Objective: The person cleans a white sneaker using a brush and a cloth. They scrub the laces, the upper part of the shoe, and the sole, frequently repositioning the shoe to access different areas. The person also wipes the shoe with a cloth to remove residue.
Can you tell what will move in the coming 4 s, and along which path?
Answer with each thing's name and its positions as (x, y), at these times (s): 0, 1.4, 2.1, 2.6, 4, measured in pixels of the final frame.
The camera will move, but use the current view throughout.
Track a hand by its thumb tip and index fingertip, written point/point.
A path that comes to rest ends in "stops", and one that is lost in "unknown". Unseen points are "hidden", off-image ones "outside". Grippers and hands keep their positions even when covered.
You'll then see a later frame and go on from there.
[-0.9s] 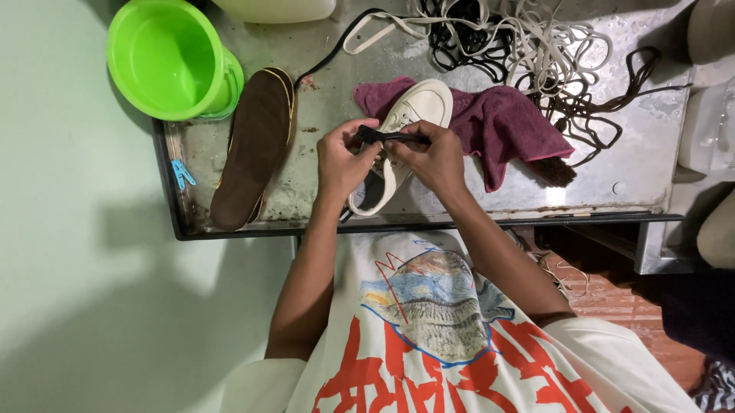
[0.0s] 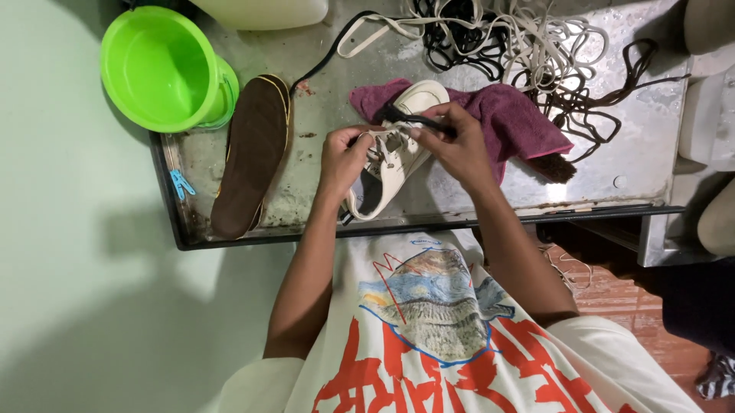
white sneaker: (397, 149) (397, 149) (398, 148) (399, 149) (438, 146)
black toothbrush: (423, 122) (419, 134) (429, 137) (539, 130) outside
left hand: (372, 142)/(382, 135) (366, 143)/(375, 114) (368, 143)/(375, 115) (380, 154)/(372, 122) (417, 135)/(403, 122)
right hand: (415, 136)/(424, 119) (437, 130)/(444, 127) (440, 139)/(448, 136) (548, 137)/(554, 135) outside

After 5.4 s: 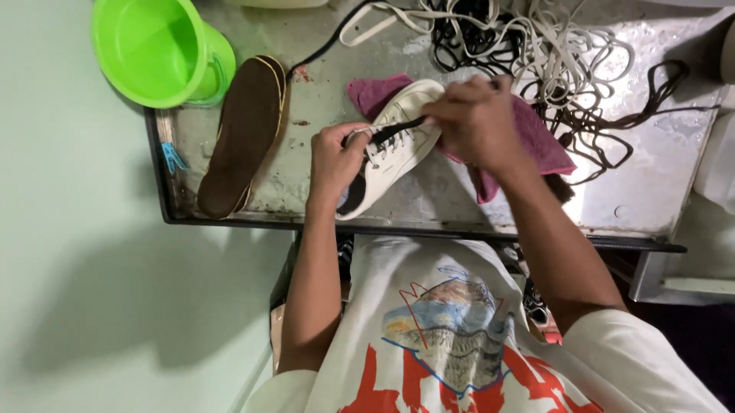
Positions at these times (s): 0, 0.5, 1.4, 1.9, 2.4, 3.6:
white sneaker: (388, 148) (389, 145) (394, 148) (397, 145) (395, 143) (399, 167)
black toothbrush: (418, 122) (420, 123) (445, 131) (452, 133) (456, 137) (437, 105)
left hand: (368, 131)/(374, 127) (365, 132)/(373, 127) (380, 129)/(383, 127) (397, 134)/(381, 130) (388, 138)/(381, 134) (390, 150)/(396, 138)
right hand: (427, 121)/(425, 116) (433, 122)/(426, 119) (464, 131)/(460, 123) (468, 137)/(463, 130) (473, 138)/(468, 132) (448, 102)/(445, 94)

